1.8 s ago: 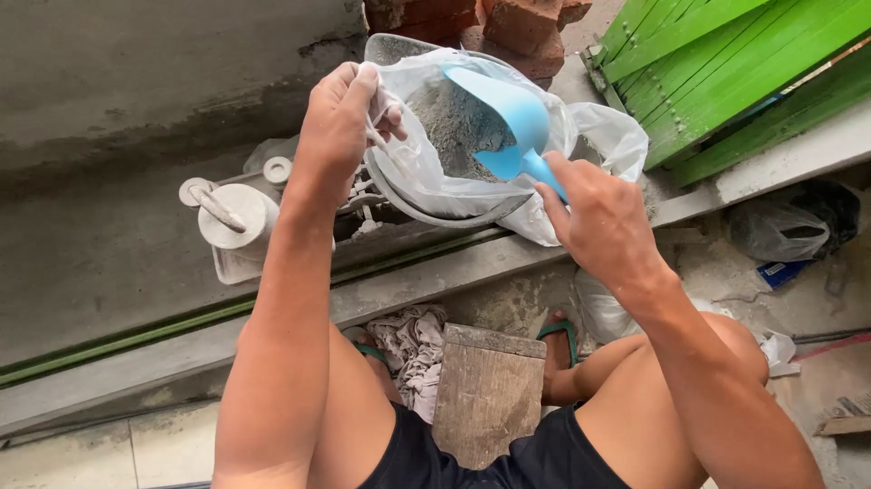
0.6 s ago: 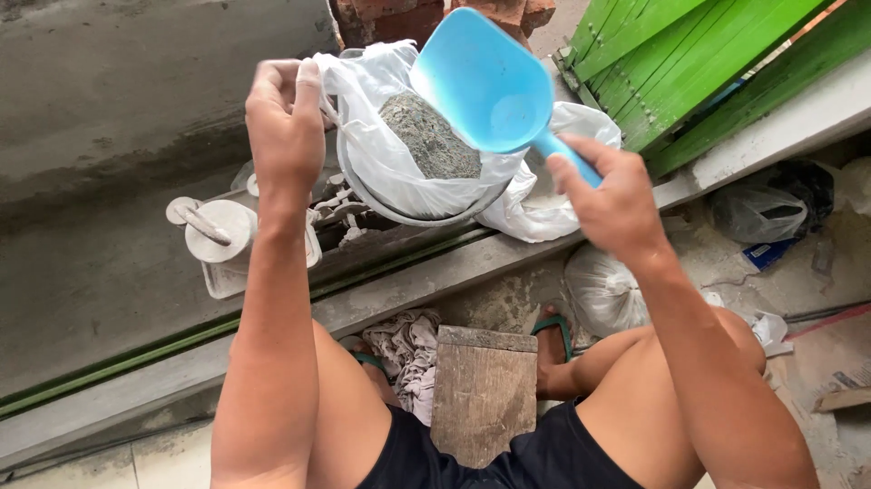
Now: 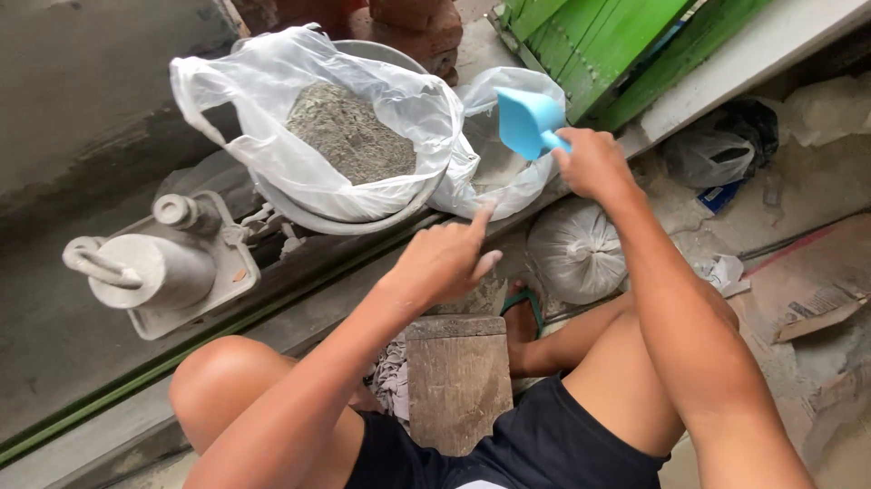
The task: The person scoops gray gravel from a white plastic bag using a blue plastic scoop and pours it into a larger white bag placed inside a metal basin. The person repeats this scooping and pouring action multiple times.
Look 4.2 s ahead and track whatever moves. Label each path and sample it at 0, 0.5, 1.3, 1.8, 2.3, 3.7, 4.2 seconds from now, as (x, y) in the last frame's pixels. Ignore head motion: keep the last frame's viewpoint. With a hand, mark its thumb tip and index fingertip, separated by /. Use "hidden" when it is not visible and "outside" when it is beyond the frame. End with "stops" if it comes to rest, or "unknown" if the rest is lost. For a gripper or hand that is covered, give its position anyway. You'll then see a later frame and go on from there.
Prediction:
blue plastic scoop: (529, 121) (529, 119) (485, 151) (492, 144) (556, 120) (358, 126) (414, 101)
larger white plastic bag: (340, 132) (340, 132) (340, 132) (340, 132) (340, 132) (312, 154) (321, 140)
smaller white plastic bag: (498, 152) (500, 148) (504, 134) (509, 129) (498, 151) stops
left hand: (496, 261)/(487, 213) (478, 250)/(455, 222) (478, 240)/(447, 194) (486, 240)/(458, 189) (481, 255)/(481, 214) (114, 68)/(170, 105) (136, 49)/(151, 64)
right hand: (556, 150)/(556, 137) (538, 162)/(540, 138) (500, 169)/(499, 165) (525, 162)/(514, 164) (612, 160)/(596, 151) (457, 192)/(424, 154) (505, 173)/(489, 134)

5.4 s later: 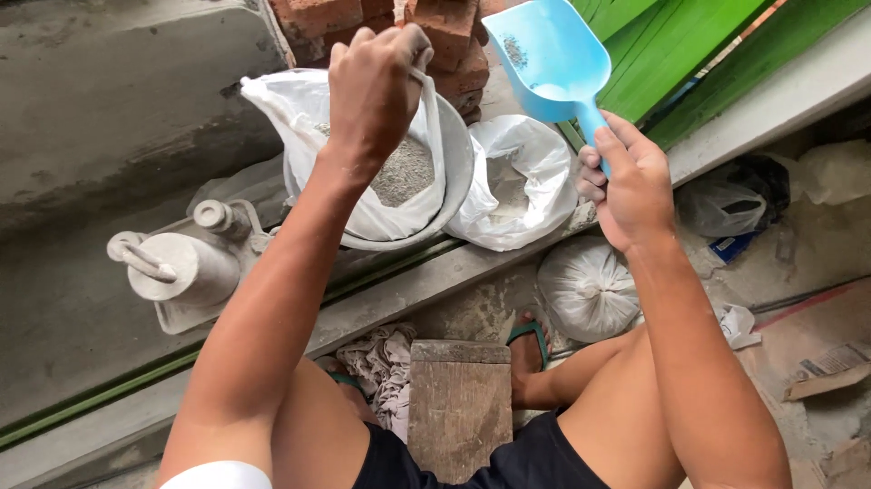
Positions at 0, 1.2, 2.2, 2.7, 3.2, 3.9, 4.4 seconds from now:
blue plastic scoop: (554, 60) (544, 64) (541, 72) (542, 74) (546, 77) (559, 84) (596, 159)
larger white plastic bag: (388, 166) (363, 143) stops
large metal weight with ring handle: (180, 269) (189, 270) (193, 270) (188, 273) (194, 266) (196, 264) (202, 263)
left hand: (426, 49)/(418, 61) (135, 255)/(152, 256) (140, 259)/(148, 261) (129, 258)/(148, 262) (138, 248)/(151, 246) (139, 252)/(170, 266) (138, 202)/(147, 187)
right hand: (599, 132)/(593, 109) (582, 123)/(582, 98) (579, 121)/(575, 100) (580, 122)/(575, 101) (584, 122)/(581, 103) (603, 134)/(599, 118) (635, 192)/(631, 185)

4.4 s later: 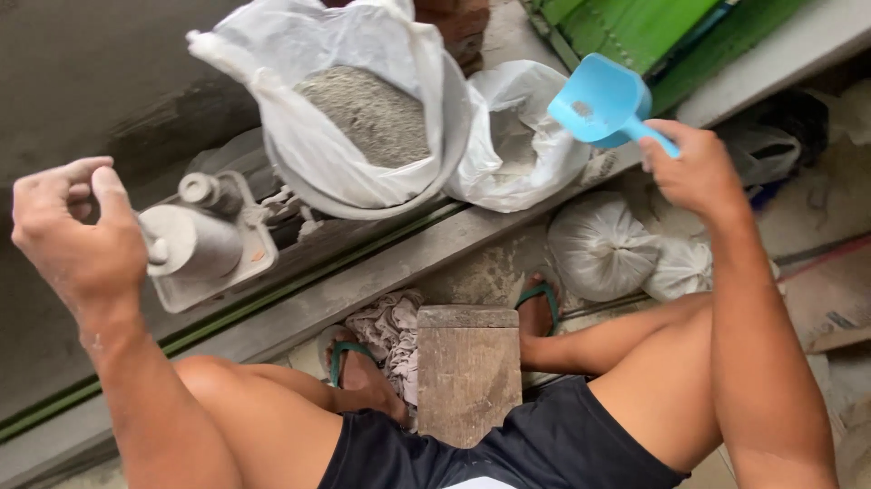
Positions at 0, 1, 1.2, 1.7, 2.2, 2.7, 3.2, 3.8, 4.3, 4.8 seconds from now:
blue plastic scoop: (603, 105) (557, 109) (553, 109) (539, 110) (538, 110) (562, 118) (537, 96) (497, 122) (503, 124) (536, 126)
smaller white plastic bag: (514, 140) (514, 140) (514, 140) (514, 140) (505, 119) (529, 102) (506, 84) (467, 64) (468, 71) (468, 135)
left hand: (98, 177)/(107, 161) (205, 203)/(194, 182) (175, 130)/(171, 115) (562, 222)/(558, 194) (561, 187)/(571, 170) (515, 205)/(529, 189) (482, 218)/(499, 197) (487, 227)/(456, 156) (481, 235)/(457, 162) (486, 240)/(480, 181)
right hand: (646, 139)/(642, 132) (573, 145)/(581, 153) (554, 147)/(568, 151) (570, 125)/(573, 122) (569, 119)/(569, 120) (567, 146)/(573, 153) (545, 128)/(555, 133) (509, 143)/(510, 145) (515, 137)/(524, 147) (570, 149)/(572, 165)

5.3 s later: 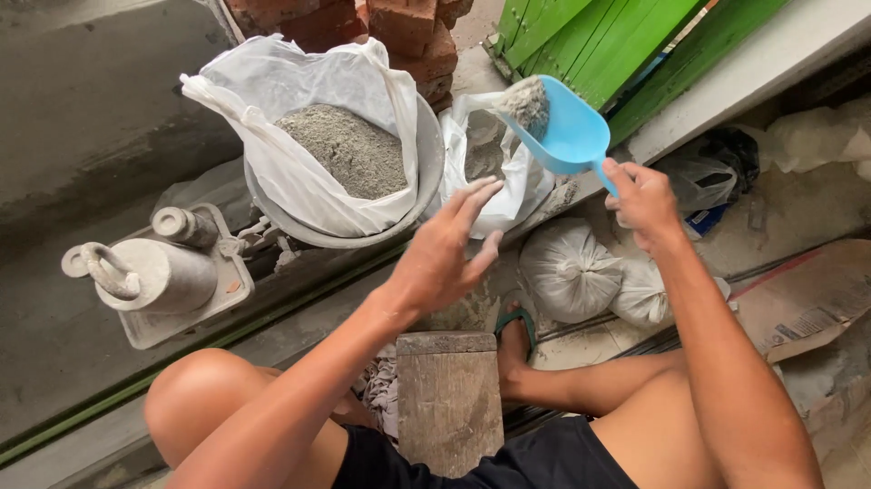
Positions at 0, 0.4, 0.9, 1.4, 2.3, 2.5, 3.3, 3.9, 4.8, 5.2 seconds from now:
blue plastic scoop: (561, 129) (526, 79) (401, 104) (398, 99) (361, 132) (349, 160) (347, 147) (352, 156) (392, 110) (529, 62)
larger white plastic bag: (329, 140) (329, 140) (314, 160) (324, 168) (330, 141) (330, 133) (327, 139) (328, 133) (330, 161) (345, 142)
left hand: (497, 235)/(505, 178) (312, 83)/(202, 23) (225, 117)/(215, 147) (208, 87)/(233, 92) (204, 70)/(227, 58) (212, 70)/(241, 76) (228, 75)/(264, 81) (225, 72)/(250, 65) (198, 71)/(201, 86) (466, 193)/(471, 176)
right hand: (609, 156)/(604, 178) (610, 142)/(603, 165) (525, 153)/(511, 174) (519, 176)/(495, 174) (420, 208)/(413, 180) (412, 222)/(391, 191) (365, 188)/(329, 147) (368, 199)/(323, 174) (445, 96)/(437, 45) (618, 87)/(571, 70)

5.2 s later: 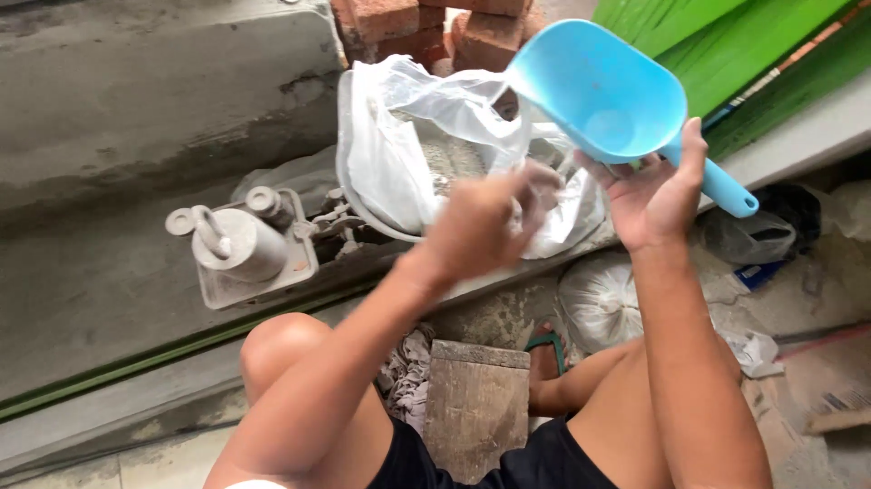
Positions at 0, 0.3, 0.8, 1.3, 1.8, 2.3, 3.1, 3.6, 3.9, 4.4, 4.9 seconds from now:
blue plastic scoop: (608, 95) (599, 152) (539, 202) (578, 183) (563, 165) (528, 188) (546, 200) (554, 209) (561, 210) (553, 206) (538, 194)
smaller white plastic bag: (561, 197) (561, 197) (554, 168) (555, 174) (553, 167) (554, 164) stops
left hand: (540, 202)/(548, 187) (545, 262)/(533, 213) (528, 262)/(510, 223) (526, 275)/(509, 230) (522, 278)/(506, 229) (521, 265)/(504, 214) (524, 271)/(511, 219) (518, 273)/(510, 221) stops
right hand: (694, 125)/(645, 107) (630, 144)/(647, 127) (539, 197)/(544, 179) (561, 195)/(569, 173) (558, 167)/(575, 153) (532, 188)/(541, 172) (537, 212)/(535, 193) (571, 196)/(573, 187) (581, 197)/(583, 190) (577, 195)/(580, 189) (553, 186)/(559, 180)

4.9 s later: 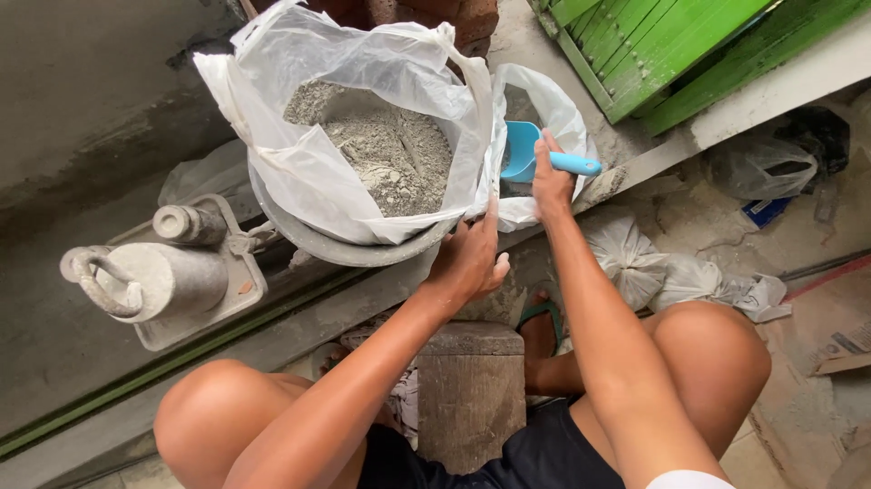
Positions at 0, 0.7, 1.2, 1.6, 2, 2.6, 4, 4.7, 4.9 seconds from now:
blue plastic scoop: (524, 152) (564, 133) (702, 18) (574, 85) (476, 115) (401, 166) (401, 186) (666, 58) (610, 85)
larger white plastic bag: (365, 136) (365, 136) (365, 136) (365, 136) (345, 175) (321, 191) (319, 199) (365, 181) (365, 181)
smaller white plastic bag: (533, 139) (536, 185) stops
left hand: (505, 260)/(491, 198) (515, 256)/(480, 196) (549, 260)/(546, 186) (342, 113)/(173, 51) (249, 103)/(280, 128) (251, 105)/(274, 75) (256, 92)/(284, 66) (171, 86)/(186, 92) (557, 229)/(570, 201)
right hand: (541, 142)/(548, 131) (614, 138)/(604, 154) (836, 49)/(764, 32) (716, 114)/(639, 89) (579, 131)/(563, 60) (448, 181)/(461, 109) (422, 240)/(410, 189) (776, 97)/(772, 37) (664, 92)/(698, 53)

